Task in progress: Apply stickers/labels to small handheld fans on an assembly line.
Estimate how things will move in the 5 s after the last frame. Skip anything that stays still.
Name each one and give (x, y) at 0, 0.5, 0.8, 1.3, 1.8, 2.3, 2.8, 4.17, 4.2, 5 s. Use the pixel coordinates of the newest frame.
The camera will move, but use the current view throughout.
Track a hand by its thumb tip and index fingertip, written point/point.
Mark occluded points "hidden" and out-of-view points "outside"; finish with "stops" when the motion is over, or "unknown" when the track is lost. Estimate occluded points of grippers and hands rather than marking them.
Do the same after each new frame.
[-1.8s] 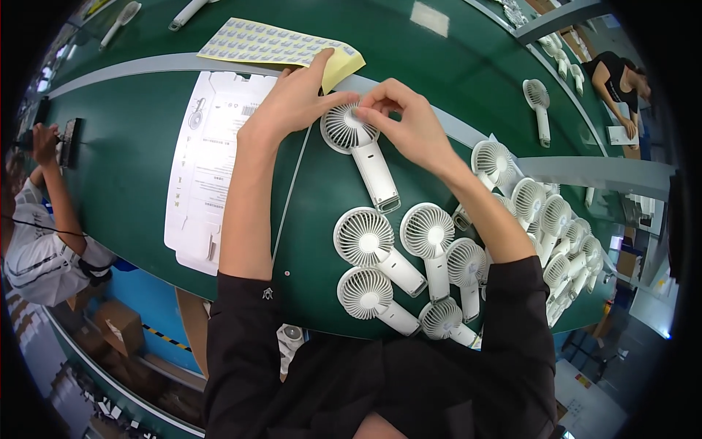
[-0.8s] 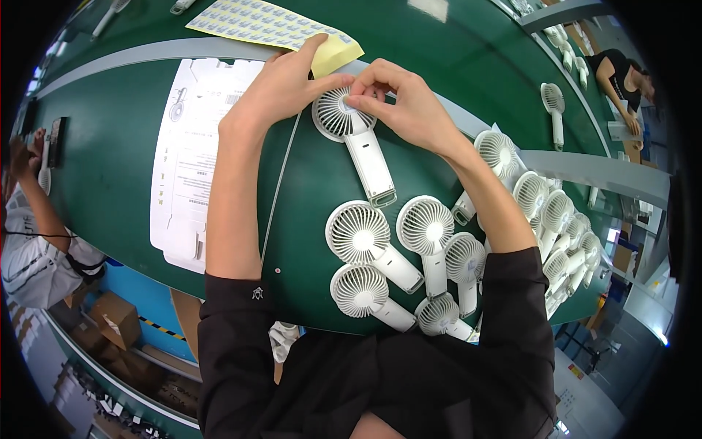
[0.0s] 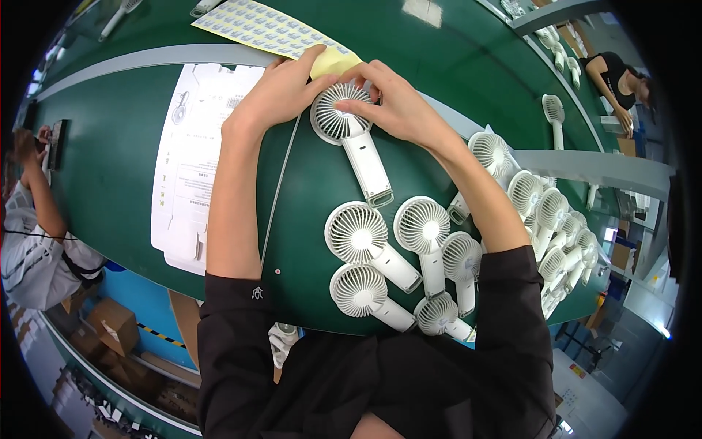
yellow sticker sheet: (279, 34) (285, 22) (331, 12) (354, 27) (336, 18) outside (84, 27) (277, 2) (277, 3) outside
white handheld fan: (351, 136) (348, 138) (452, 41) (575, 129) stops
white handheld fan: (206, 5) (206, 5) (206, 5) (206, 5) (206, 5) (206, 5) outside (455, 64) (454, 61) (435, 56)
small round sticker: hidden hidden hidden (405, 35) (376, 0) outside hidden (456, 28) (453, 28) (449, 31)
left hand: (335, 78)/(320, 50) (337, 49)/(327, 26) (351, 25)/outside (359, 35)/(364, 16) (325, 11)/(329, 3) unknown
right hand: (341, 103)/(350, 87) (350, 159)/(377, 140) (436, 60)/(464, 55) (404, 47)/(411, 18) (385, 62)/(392, 50) (331, 15)/outside outside (418, 83)/(455, 35) (418, 82)/(454, 34) (387, 94)/(439, 37)

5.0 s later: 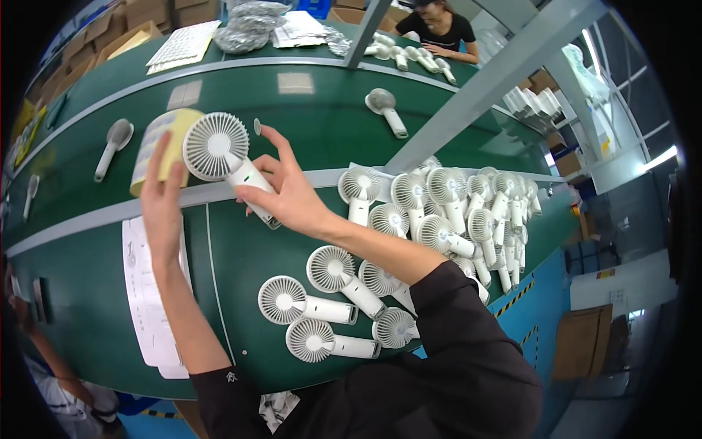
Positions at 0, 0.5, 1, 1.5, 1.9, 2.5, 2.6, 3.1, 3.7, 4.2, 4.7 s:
yellow sticker sheet: (165, 143) (170, 160) (169, 188) (170, 186) (171, 185) (171, 184) (174, 182) (173, 183) (173, 181) (174, 179) (181, 174)
white handheld fan: (231, 164) (243, 196) (247, 222) (246, 220) (248, 222) (249, 225) stops
small round sticker: (258, 126) (259, 164) (264, 189) (261, 188) (259, 190) (253, 183) (254, 193) (240, 205) (241, 207) (242, 203) (238, 215)
left hand: (178, 158)/(170, 135) (221, 176)/(198, 153) (231, 199)/(207, 172) (232, 200)/(209, 176) (234, 201)/(210, 177) (237, 201)/(209, 178) (237, 202)/(211, 177) (233, 204)/(209, 180) (234, 204)/(209, 182) (233, 203)/(211, 179) (202, 176)/(200, 154)
right hand: (237, 196)/(259, 132) (249, 215)/(267, 164) (256, 235)/(271, 190) (255, 237)/(267, 189) (256, 239)/(267, 190) (262, 228)/(265, 188) (259, 208)/(260, 188) (243, 203)/(250, 199) (244, 205)/(248, 200) (240, 200)/(242, 184) (243, 201)/(262, 181)

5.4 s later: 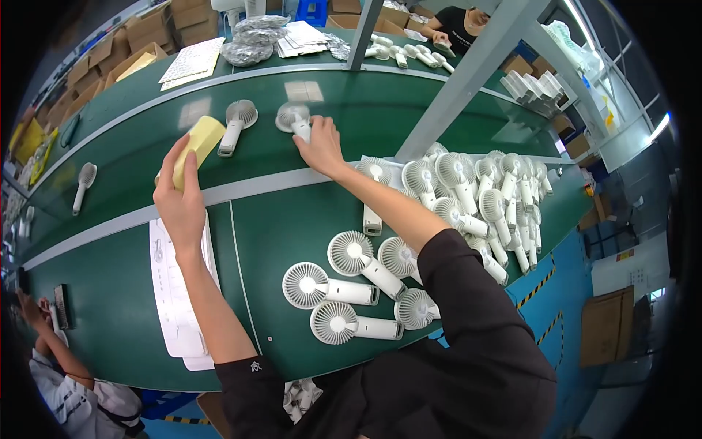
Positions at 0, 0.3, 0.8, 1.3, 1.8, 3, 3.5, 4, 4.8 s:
yellow sticker sheet: (195, 148) (180, 154) (182, 154) (206, 152) (278, 142) (219, 162) (214, 159) (188, 145) (207, 141)
white handheld fan: (297, 125) (408, 107) stops
white handheld fan: (236, 124) (239, 122) (246, 110) (290, 110) (271, 150) (278, 167) (267, 169) (284, 159) (265, 154)
left hand: (193, 152)/(191, 136) (168, 159)/(161, 140) (175, 160)/(169, 142) (218, 162)/(217, 141) (283, 161)/(280, 146) (285, 156)/(283, 148) (231, 148)/(250, 141) (174, 153)/(174, 141) (203, 150)/(207, 135)
right hand: (293, 137)/(309, 125) (243, 134)/(259, 138) (245, 126)/(256, 119) (285, 123)/(285, 129) (284, 174)/(271, 184) (289, 175)/(281, 188) (267, 195)/(270, 191) (282, 185)/(285, 176) (285, 181)/(292, 167)

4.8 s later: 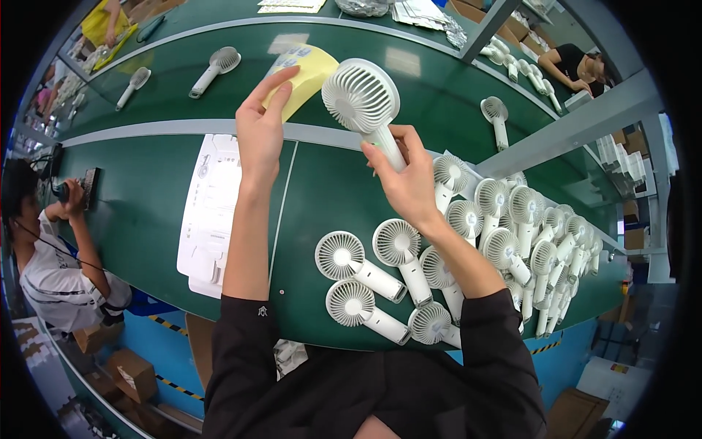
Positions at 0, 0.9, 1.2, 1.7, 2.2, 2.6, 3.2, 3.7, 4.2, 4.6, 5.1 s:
yellow sticker sheet: (298, 75) (324, 69) (342, 66) (354, 67) (324, 74) (309, 80) (305, 119) (144, 286) (170, 376) (204, 401) (168, 358)
white handheld fan: (371, 119) (371, 131) (344, 132) (351, 134) (355, 143) (376, 147) (371, 155) (343, 196) (245, 284) (283, 346) hidden
left hand: (290, 82)/(300, 69) (323, 79)/(330, 74) (306, 82)/(318, 80) (355, 129)/(341, 92) (335, 96)/(327, 77) (293, 83)/(294, 63) (252, 110)/(248, 79) (126, 325)/(103, 299) (173, 391)/(157, 382) (203, 413)/(196, 404) (167, 370)/(157, 360)
right hand: (367, 146)/(378, 135) (368, 161)/(376, 149) (342, 168)/(348, 152) (348, 169)/(350, 154) (352, 168)/(358, 156) (373, 168)/(375, 163) (369, 179)/(367, 171) (347, 226)/(347, 210) (264, 310)/(267, 283) (295, 349)/(285, 333) (258, 325)/(254, 317)

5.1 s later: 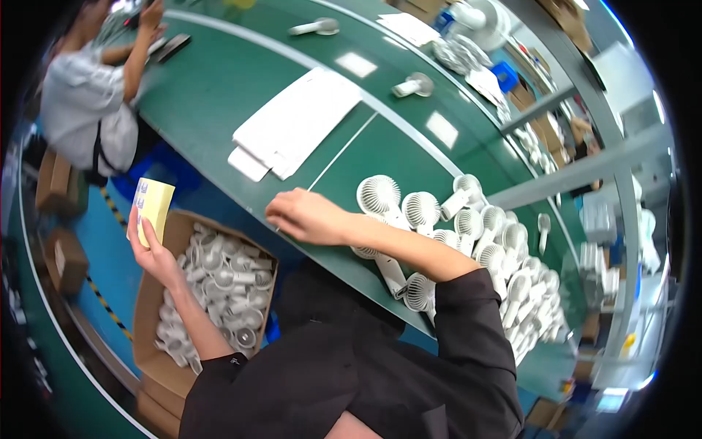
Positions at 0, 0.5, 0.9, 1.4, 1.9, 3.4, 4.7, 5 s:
yellow sticker sheet: (152, 209) (389, 12) (409, 57) (382, 46) (411, 70) (411, 61) (437, 90) (422, 88)
white handheld fan: (415, 86) (415, 86) (436, 95) (430, 82) (467, 96) (454, 110) (413, 136) (413, 136)
left hand: (142, 218)/(138, 204) (386, 29)/(389, 12) (410, 60)/(412, 52) (392, 50)/(395, 43) (412, 72)/(416, 70) (411, 72)/(412, 65) (433, 99)/(438, 91) (426, 96)/(431, 88)
right hand: (277, 220)/(275, 213) (417, 116)/(419, 123) (417, 99)/(430, 109) (423, 91)/(426, 98) (458, 108)/(448, 109) (441, 130)/(456, 124) (444, 107)/(454, 94) (434, 102)/(438, 87)

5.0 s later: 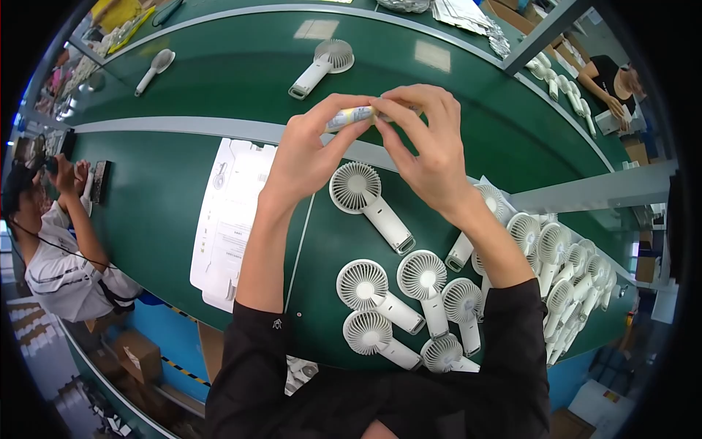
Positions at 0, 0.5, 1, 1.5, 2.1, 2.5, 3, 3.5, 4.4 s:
yellow sticker sheet: (353, 115) (335, 112) (346, 116) (348, 118) (345, 118) (346, 114) (285, 62) (286, 79) (324, 88)
white handheld fan: (367, 202) (368, 203) (368, 203) (367, 202) (367, 202) (369, 200) (346, 180) (369, 53) (369, 53)
white handheld fan: (324, 65) (324, 65) (324, 65) (324, 65) (324, 65) (324, 65) (324, 65) (419, 88) (451, 116)
small round sticker: (378, 113) (357, 161) (361, 179) (360, 178) (360, 179) (363, 177) (335, 158) hidden hidden
left hand: (366, 125)/(370, 101) (348, 166)/(337, 110) (356, 161)/(347, 113) (354, 159)/(346, 113) (353, 159)/(344, 115) (353, 139)/(343, 105) (279, 78)/(266, 47) (280, 85)/(283, 60) (325, 98)/(335, 79)
right hand: (383, 126)/(376, 105) (369, 160)/(369, 154) (365, 178)/(371, 174) (365, 178)/(369, 173) (363, 181)/(368, 173) (359, 167)/(366, 157) (351, 202)/(375, 187) (405, 88)/(427, 104) (421, 130)/(412, 123)

